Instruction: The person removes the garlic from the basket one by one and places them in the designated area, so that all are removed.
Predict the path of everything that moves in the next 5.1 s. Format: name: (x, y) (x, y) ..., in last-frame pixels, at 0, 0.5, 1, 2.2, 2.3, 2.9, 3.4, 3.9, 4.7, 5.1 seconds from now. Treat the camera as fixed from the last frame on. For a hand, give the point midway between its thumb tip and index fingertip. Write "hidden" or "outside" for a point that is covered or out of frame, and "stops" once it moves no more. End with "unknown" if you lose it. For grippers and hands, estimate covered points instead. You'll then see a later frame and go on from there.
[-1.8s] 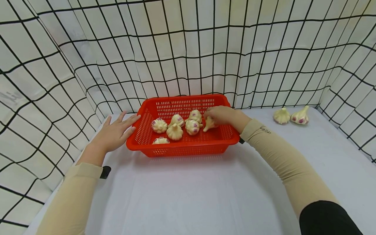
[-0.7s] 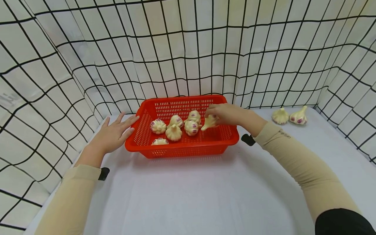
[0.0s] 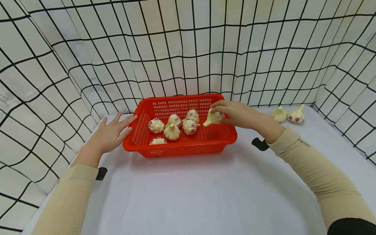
cream garlic bulb: (214, 117) (222, 114) (232, 111) (267, 102) (271, 101) (290, 102) (302, 103) (315, 104) (323, 112) (323, 114)
right hand: (208, 118) (217, 116) (229, 114) (263, 103) (267, 102) (285, 102) (298, 103) (309, 104) (315, 112) (316, 114)

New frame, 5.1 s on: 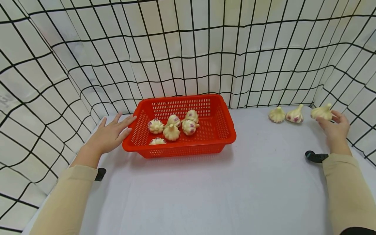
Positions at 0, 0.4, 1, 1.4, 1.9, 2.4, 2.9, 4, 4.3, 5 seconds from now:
cream garlic bulb: (321, 114) (317, 116) (314, 115) (311, 116) stops
right hand: (315, 114) (312, 117) (308, 116) (306, 116) (306, 117) (307, 118) (313, 113) (303, 95) (291, 91) (260, 86)

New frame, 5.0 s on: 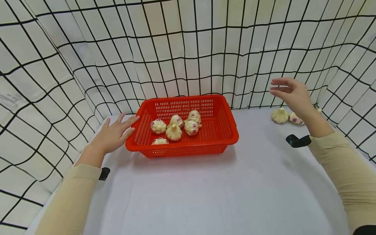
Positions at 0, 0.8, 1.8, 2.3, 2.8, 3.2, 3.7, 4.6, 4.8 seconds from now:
right hand: (262, 87) (230, 89) (204, 89) (186, 98) (179, 115) (182, 123) stops

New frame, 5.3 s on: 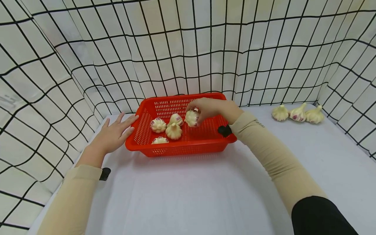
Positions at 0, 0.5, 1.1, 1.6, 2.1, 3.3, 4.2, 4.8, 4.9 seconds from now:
purple-streaked garlic bulb: (192, 118) (195, 114) (202, 110) (206, 107) (216, 107) (253, 109) (276, 115) (284, 120) (285, 121)
right hand: (184, 119) (188, 114) (195, 111) (198, 109) (207, 109) (242, 110) (264, 114) (270, 118) (271, 118)

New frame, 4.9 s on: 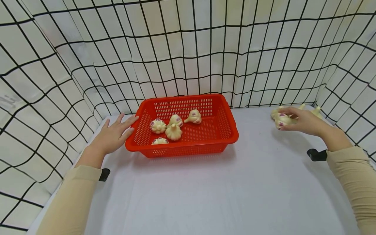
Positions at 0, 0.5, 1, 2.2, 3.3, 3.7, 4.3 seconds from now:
purple-streaked garlic bulb: (284, 121) (288, 125) (291, 126) (292, 128) (288, 127) stops
right hand: (270, 119) (274, 123) (278, 125) (279, 125) (277, 126) (277, 124) (282, 118)

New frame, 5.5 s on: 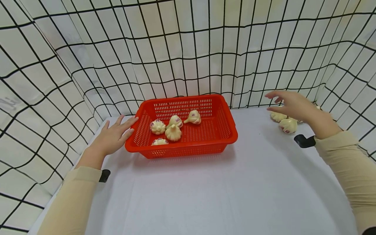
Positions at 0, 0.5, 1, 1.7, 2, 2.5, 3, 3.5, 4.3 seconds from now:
right hand: (258, 104) (240, 99) (224, 96) (200, 92) (195, 91) (185, 103) (183, 109) (184, 115) (189, 117)

